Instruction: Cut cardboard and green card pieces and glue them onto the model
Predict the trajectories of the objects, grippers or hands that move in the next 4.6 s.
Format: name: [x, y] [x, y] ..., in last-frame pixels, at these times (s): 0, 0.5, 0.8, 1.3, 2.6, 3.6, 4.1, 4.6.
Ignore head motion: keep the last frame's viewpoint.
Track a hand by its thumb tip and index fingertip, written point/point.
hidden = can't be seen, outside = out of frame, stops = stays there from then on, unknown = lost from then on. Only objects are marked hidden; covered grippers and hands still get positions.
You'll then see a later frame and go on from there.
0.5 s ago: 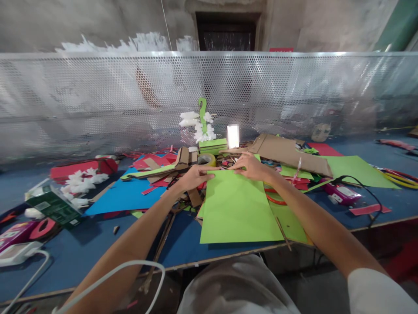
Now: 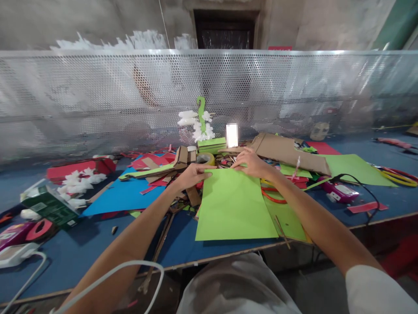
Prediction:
large green card sheet with a notched edge: [234, 203] [236, 205] [237, 204] [236, 203] [233, 209] [201, 171] [225, 190] [238, 212]
small green card piece: hidden hidden hidden hidden hidden [193, 136] [220, 164] [230, 184]
red-handled scissors: [273, 195] [273, 195] [273, 195] [273, 195] [273, 195] [273, 195] [297, 180] [290, 185]
yellow-handled scissors: [265, 184] [265, 184] [265, 184] [265, 184] hidden hidden [279, 171] [281, 171]
left hand: [212, 176]/[214, 170] [213, 175]/[217, 167] [209, 176]/[216, 168] [213, 175]/[217, 169] [224, 172]/[224, 175] [192, 140]/[188, 146] [215, 162]/[209, 171] [224, 182]/[220, 189]

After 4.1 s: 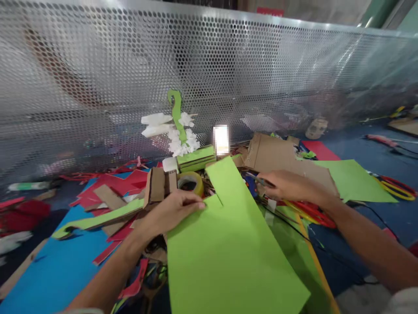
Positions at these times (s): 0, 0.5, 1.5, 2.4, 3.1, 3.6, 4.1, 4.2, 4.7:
large green card sheet with a notched edge: [225, 253] [242, 270] [245, 277] [250, 270] [248, 269] stops
small green card piece: [213, 203] [227, 222] [229, 219] [219, 208] [212, 211] stops
red-handled scissors: [308, 211] [298, 214] hidden [292, 201] stops
yellow-handled scissors: [287, 200] [287, 196] [286, 191] stops
left hand: [206, 204]/[198, 215] [219, 222]/[215, 230] [220, 220]/[212, 227] [211, 222]/[216, 222] [199, 231]/[203, 224] [198, 229]/[203, 223] [200, 230]/[204, 217] [201, 230]/[204, 217] [200, 230]/[204, 221]
right hand: [264, 189]/[257, 187] [251, 189]/[250, 181] [222, 213]/[221, 212] [226, 215]/[222, 216] stops

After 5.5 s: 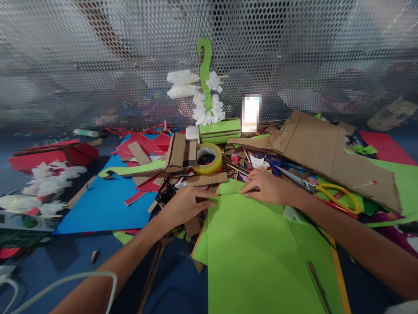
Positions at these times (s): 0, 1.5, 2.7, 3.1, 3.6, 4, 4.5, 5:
small green card piece: [228, 188] [240, 191] stops
pink pen: [245, 178] [277, 175] [269, 208] [269, 206] [267, 194] stops
left hand: [214, 203]/[219, 196] [238, 208]/[248, 200] [240, 219]/[244, 204] [241, 218]/[244, 205] [244, 216]/[247, 203] [245, 213]/[248, 201] [243, 211]/[248, 201] [243, 210]/[247, 201]
right hand: [243, 196]/[238, 195] [263, 177]/[254, 173] [261, 212]/[253, 206] [261, 209]/[251, 204] [257, 198]/[248, 191] [257, 194]/[255, 193] [260, 194]/[258, 195] [260, 196]/[257, 196]

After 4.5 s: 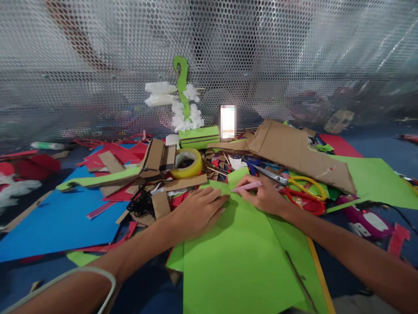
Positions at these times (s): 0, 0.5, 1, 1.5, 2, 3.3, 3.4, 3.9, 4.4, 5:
right hand: [238, 190]/[236, 192] [237, 192]/[235, 193] [238, 192]/[237, 194] [239, 193]/[238, 196] [240, 195]/[239, 197] [240, 196]/[239, 199] stops

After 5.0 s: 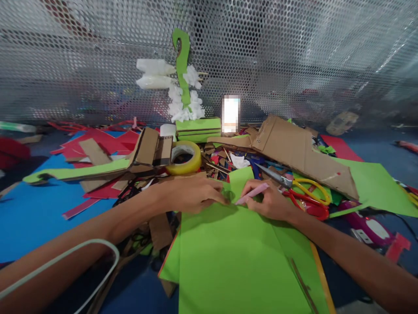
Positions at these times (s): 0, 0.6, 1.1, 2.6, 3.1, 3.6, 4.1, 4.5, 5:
small green card piece: [227, 193] [226, 192] [226, 193] [222, 196] [220, 197] [216, 201] [214, 201] stops
pink pen: [252, 194] [251, 194] [250, 195] [247, 201] [238, 205] [234, 206] [231, 207] [232, 204] [223, 207]
left hand: [210, 198]/[229, 207] [211, 199]/[228, 206] [212, 202]/[228, 206] [210, 205]/[227, 206] [207, 205]/[222, 207] [200, 203]/[218, 209] [199, 202]/[215, 210] [198, 202]/[217, 209] [198, 203]/[209, 209]
right hand: [244, 200]/[241, 203] [242, 200]/[240, 203] [240, 203]/[236, 204] [236, 208]/[228, 207] [230, 211]/[221, 208] [225, 213]/[216, 210] [222, 215]/[214, 211] [221, 213]/[214, 210] [214, 216]/[206, 212]

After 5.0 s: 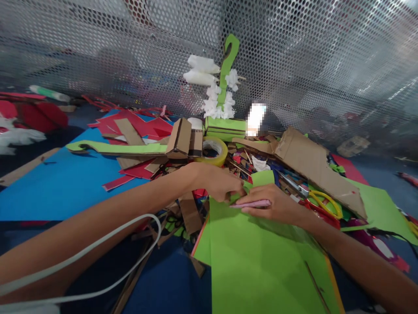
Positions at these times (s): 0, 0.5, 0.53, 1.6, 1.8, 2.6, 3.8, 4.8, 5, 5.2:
small green card piece: [236, 197] hidden hidden hidden hidden hidden [237, 197] [244, 194] [246, 192] [246, 191]
pink pen: [251, 204] [245, 205] [243, 205] [232, 209] [238, 207] [241, 208] [260, 205] [269, 203] [276, 202] [276, 201]
right hand: [243, 211]/[234, 206] [237, 213]/[229, 207] [236, 213]/[228, 208] [224, 219]/[214, 210] [228, 216]/[219, 209] [233, 216]/[223, 208] [250, 209]/[244, 207] [259, 208]/[253, 206] [265, 205]/[260, 205] [267, 205]/[262, 206]

